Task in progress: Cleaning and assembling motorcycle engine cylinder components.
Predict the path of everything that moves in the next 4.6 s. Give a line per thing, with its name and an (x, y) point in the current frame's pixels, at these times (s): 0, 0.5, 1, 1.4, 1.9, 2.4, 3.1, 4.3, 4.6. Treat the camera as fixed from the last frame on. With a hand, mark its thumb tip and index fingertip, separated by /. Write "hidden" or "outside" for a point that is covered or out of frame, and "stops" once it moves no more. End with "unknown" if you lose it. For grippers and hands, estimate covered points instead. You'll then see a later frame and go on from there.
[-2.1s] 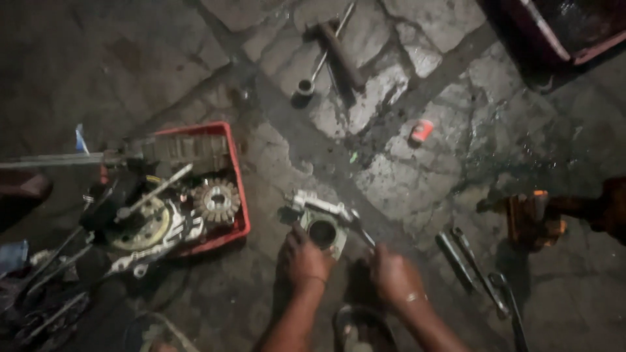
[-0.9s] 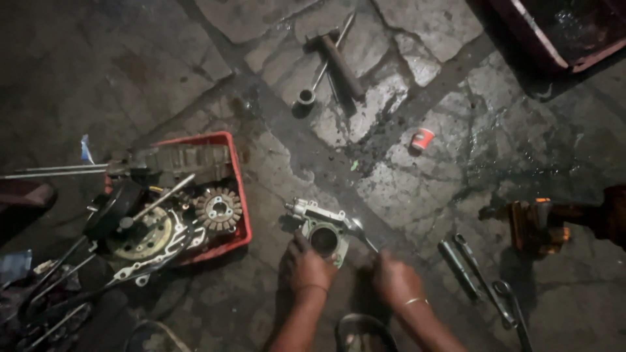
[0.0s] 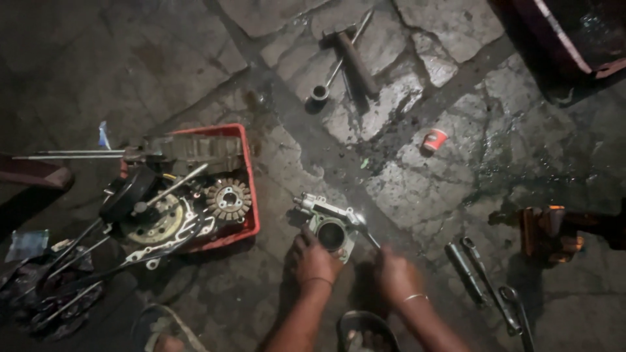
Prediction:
silver engine cylinder block: (329, 228) (330, 227) (330, 228) (330, 230) (345, 237) stops
open-end steel wrench: (370, 235) (387, 222) (369, 202) (415, 194) (399, 270) (392, 262) (396, 255) stops
left hand: (345, 251)/(303, 223) (345, 251)/(303, 222) (344, 253)/(302, 224) (343, 254)/(305, 226) (329, 274)/(320, 245) (363, 270)/(339, 213) (362, 266)/(331, 214) stops
right hand: (380, 256)/(386, 257) (391, 244)/(397, 245) (353, 220)/(376, 220) (410, 218)/(420, 216) (405, 299)/(410, 302) (404, 295)/(406, 281) (401, 289)/(409, 257) (398, 283)/(402, 260) (401, 282)/(404, 268)

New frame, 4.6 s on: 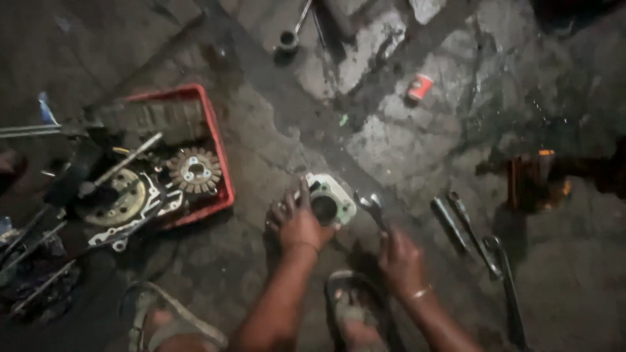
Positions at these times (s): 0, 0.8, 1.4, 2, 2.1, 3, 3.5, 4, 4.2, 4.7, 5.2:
open-end steel wrench: (376, 215) (379, 219) (379, 219) (378, 206) (365, 216) (360, 219) (363, 214) (364, 213) (369, 204) (368, 207) (360, 216)
left hand: (339, 231)/(303, 180) (340, 229)/(302, 177) (341, 227)/(303, 174) (340, 229)/(302, 178) (341, 231)/(302, 179) (348, 228)/(296, 188) (347, 226)/(294, 189) stops
right hand: (381, 242)/(384, 227) (382, 244)/(387, 240) (382, 243)/(391, 248) (380, 234)/(386, 238) (378, 233)/(384, 235) (368, 236)/(372, 236) (368, 229)/(372, 234) stops

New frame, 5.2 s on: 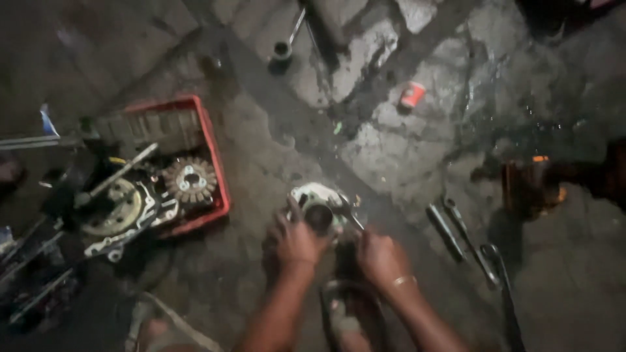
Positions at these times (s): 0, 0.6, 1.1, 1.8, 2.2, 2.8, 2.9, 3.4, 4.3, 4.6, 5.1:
silver engine cylinder block: (317, 212) (318, 213) (322, 209) (323, 208) (321, 210) (323, 209) (321, 208) (326, 210) (328, 213) (330, 211) (332, 208)
open-end steel wrench: (355, 219) (353, 224) (369, 213) (369, 209) (359, 215) (366, 216) (360, 217) (380, 212) (372, 224) (369, 230) (377, 212)
left hand: (341, 232)/(288, 195) (326, 241)/(291, 193) (330, 239)/(289, 194) (332, 236)/(287, 197) (334, 235)/(286, 196) (332, 235)/(289, 196) (332, 236)/(289, 197) (336, 237)/(291, 200) (342, 237)/(309, 227) (340, 237)/(313, 229) (340, 247)/(330, 253)
right hand: (361, 229)/(369, 236) (363, 241)/(367, 242) (371, 238)/(376, 246) (366, 233)/(372, 241) (369, 236)/(375, 242) (370, 236)/(374, 240) (370, 241)/(373, 243) (372, 236)/(377, 241) (375, 246)/(381, 251) (375, 245)/(379, 250) (373, 234)/(376, 239)

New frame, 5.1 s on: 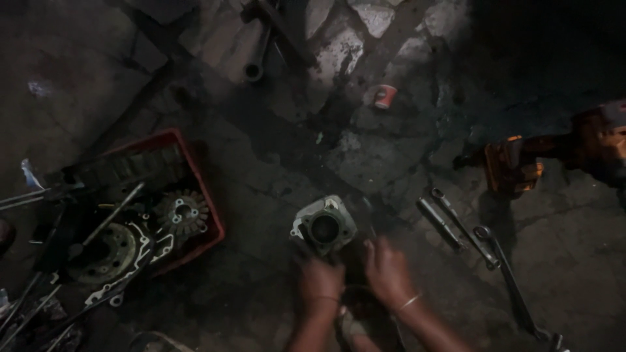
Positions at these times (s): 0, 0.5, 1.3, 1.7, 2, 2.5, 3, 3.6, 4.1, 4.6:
open-end steel wrench: (368, 223) (362, 227) (359, 232) (370, 221) (376, 224) (379, 222) (374, 233) (380, 222) (368, 240) (370, 241)
left hand: (338, 264)/(329, 271) (332, 259)/(323, 263) (330, 258)/(293, 242) (334, 256)/(294, 243) (333, 251)/(293, 239) (341, 249)/(301, 243) (345, 253)/(327, 261) (348, 253)/(338, 266) (346, 261)/(337, 272) (347, 253)/(324, 258)
right hand: (367, 246)/(371, 250) (369, 242)/(375, 247) (370, 255)/(373, 252) (371, 249)/(379, 251) (373, 248)/(382, 255) (378, 260)/(381, 259) (378, 257)/(381, 262) (378, 252)/(380, 256) (373, 251)/(377, 257) (375, 257)/(381, 262)

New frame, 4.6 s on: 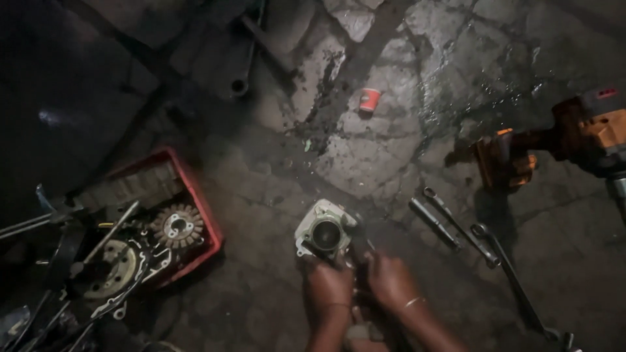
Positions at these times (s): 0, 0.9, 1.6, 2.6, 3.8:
open-end steel wrench: (366, 240) (378, 227) (369, 234) (374, 237) (378, 233)
left hand: (343, 253)/(321, 260) (343, 244)/(320, 252) (342, 248)/(318, 254) (346, 250)/(321, 254) (349, 258)/(307, 215)

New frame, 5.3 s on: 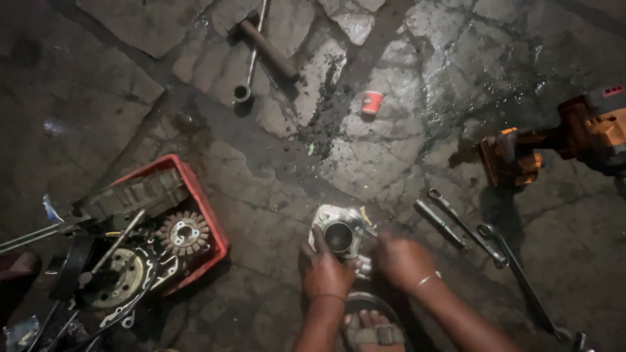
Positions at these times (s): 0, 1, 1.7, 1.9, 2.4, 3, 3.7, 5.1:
open-end steel wrench: (366, 228) (387, 224) (365, 233) (361, 236) (358, 232) (361, 230) (360, 233) (384, 235)
left hand: (359, 263)/(311, 224) (367, 250)/(332, 246) (348, 272)/(310, 232) (348, 273)/(310, 233) (351, 271)/(307, 232) (353, 270)/(306, 232) (354, 270)/(304, 233) (361, 265)/(307, 235)
right hand: (377, 241)/(386, 239) (395, 246)/(396, 254) (374, 256)/(379, 254) (377, 259)/(380, 249) (373, 242)/(378, 237) (377, 240)/(381, 235) (376, 253)/(379, 245) (399, 251)/(407, 254)

